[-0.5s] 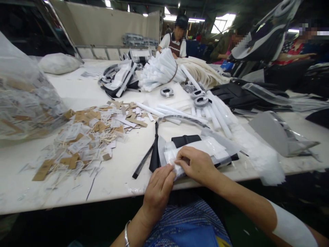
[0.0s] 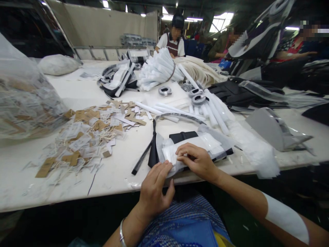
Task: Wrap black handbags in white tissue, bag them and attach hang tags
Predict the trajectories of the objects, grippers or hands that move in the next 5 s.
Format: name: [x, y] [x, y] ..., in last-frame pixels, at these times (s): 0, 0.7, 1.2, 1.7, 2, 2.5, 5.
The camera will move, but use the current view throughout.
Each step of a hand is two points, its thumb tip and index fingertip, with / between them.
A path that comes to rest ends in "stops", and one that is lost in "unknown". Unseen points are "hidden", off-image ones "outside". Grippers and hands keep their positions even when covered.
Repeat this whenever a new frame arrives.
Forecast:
black handbag wrapped in white tissue: [188, 149] [190, 151] [189, 149] [188, 148] [188, 148] [188, 147] [179, 150]
left hand: [170, 179]/[173, 165] [173, 174]/[178, 166] [170, 175]/[175, 170] [175, 173]/[173, 171] [170, 170]/[173, 170] [170, 166]/[171, 157] unknown
right hand: [178, 156]/[179, 159] [193, 198]/[185, 197] [179, 161]/[174, 163] [175, 156]/[175, 159] [174, 155]/[173, 157] [173, 155]/[174, 153] [311, 150]/[305, 153]

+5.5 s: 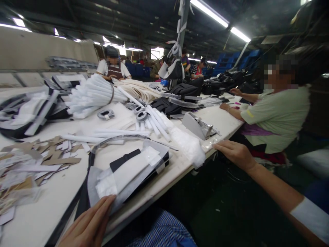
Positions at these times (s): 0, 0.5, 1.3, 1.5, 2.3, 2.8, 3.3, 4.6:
black handbag wrapped in white tissue: [126, 176] [132, 175] [126, 181] [126, 182] [120, 181] [116, 184] [116, 184] [126, 176]
left hand: [100, 220]/[114, 200] [105, 210]/[98, 189] [103, 209]/[88, 190] [102, 211]/[94, 192] [101, 225]/[112, 207] [102, 231]/[114, 206] [101, 230]/[115, 205] [70, 213]/[69, 194]
right hand: [221, 148]/[212, 147] [129, 219]/[134, 208] [111, 200]/[116, 190] [110, 200]/[116, 189] [109, 197]/[114, 174] [104, 165]/[107, 158] [105, 191]/[99, 169] [148, 152]/[151, 142]

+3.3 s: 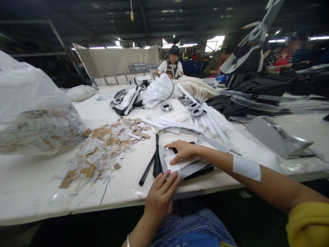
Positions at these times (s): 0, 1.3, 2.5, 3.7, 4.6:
black handbag wrapped in white tissue: [185, 165] [189, 160] [187, 169] [206, 138] [202, 165]
coiled strap in plastic wrap: [197, 112] [197, 112] hidden [197, 111] [213, 163]
left hand: [169, 189]/[181, 178] [153, 168]/[152, 156] [164, 118]/[173, 122] [168, 126]/[173, 139] [174, 122]/[176, 129]
right hand: [171, 165]/[165, 147] [209, 148]/[210, 139] [204, 96]/[183, 100] [204, 113]/[199, 113] [239, 152]/[218, 160]

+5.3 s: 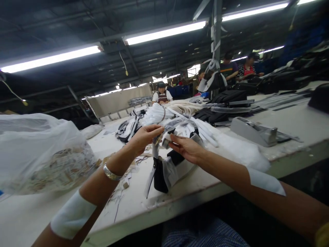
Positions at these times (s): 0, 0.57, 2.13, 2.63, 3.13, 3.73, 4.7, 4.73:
black handbag wrapped in white tissue: [174, 168] [174, 167] hidden hidden [187, 149] [182, 157] [178, 161] [179, 161]
coiled strap in plastic wrap: [166, 140] [167, 136] hidden hidden [165, 135] [172, 139] [175, 139] [175, 138]
brown and white cardboard strip: hidden hidden hidden hidden [246, 112] [183, 138] [178, 134] [178, 134]
right hand: [170, 134]/[170, 135] [173, 127]/[173, 127] [279, 120]/[280, 118] [283, 133]/[284, 134] [256, 117]/[253, 122] [187, 139]/[182, 141] [181, 130]/[177, 133] [181, 130]/[178, 133]

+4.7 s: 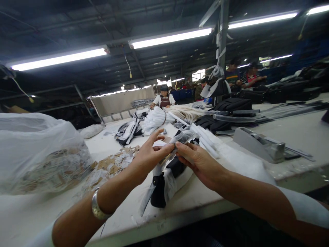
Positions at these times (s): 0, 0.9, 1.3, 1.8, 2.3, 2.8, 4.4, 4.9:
black handbag wrapped in white tissue: [172, 177] [176, 183] [179, 183] [182, 184] [180, 183] [178, 181] [182, 172] [178, 176]
coiled strap in plastic wrap: [171, 150] [180, 151] [182, 153] [181, 153] [181, 153] [174, 152] [169, 145] [169, 146]
brown and white cardboard strip: [174, 146] [181, 143] [180, 146] [182, 149] [181, 146] [174, 145] [168, 143] [170, 141]
left hand: [174, 143]/[164, 129] [184, 146]/[181, 144] [183, 149]/[184, 149] [173, 156]/[176, 140] [179, 153]/[179, 142] [179, 146]/[172, 141] [171, 139]/[162, 136] [172, 139]/[165, 136]
right hand: [177, 143]/[173, 144] [185, 147]/[181, 147] [182, 149]/[182, 152] [181, 150]/[180, 148] [183, 149]/[179, 147] [179, 151]/[175, 148] [290, 146]/[289, 147] [280, 153]/[278, 157]

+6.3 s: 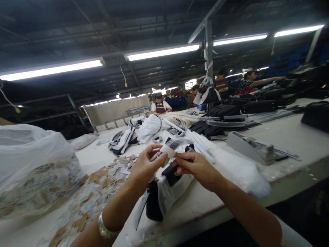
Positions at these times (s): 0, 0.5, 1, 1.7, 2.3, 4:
black handbag wrapped in white tissue: [169, 187] [170, 189] [169, 188] [165, 191] [165, 193] [177, 177]
coiled strap in plastic wrap: [164, 156] [166, 159] [164, 159] [165, 163] [164, 165] [170, 154]
brown and white cardboard strip: [168, 151] [169, 154] [167, 153] [169, 156] [168, 158] [170, 145]
left hand: [169, 152]/[164, 147] [176, 156]/[169, 150] [172, 156]/[167, 150] [171, 160]/[163, 147] [171, 162]/[155, 137] [136, 189]/[137, 182]
right hand: [175, 158]/[169, 157] [170, 157]/[169, 156] [169, 155]/[167, 159] [173, 163]/[170, 158] [166, 151]/[162, 154] [194, 159]/[198, 149]

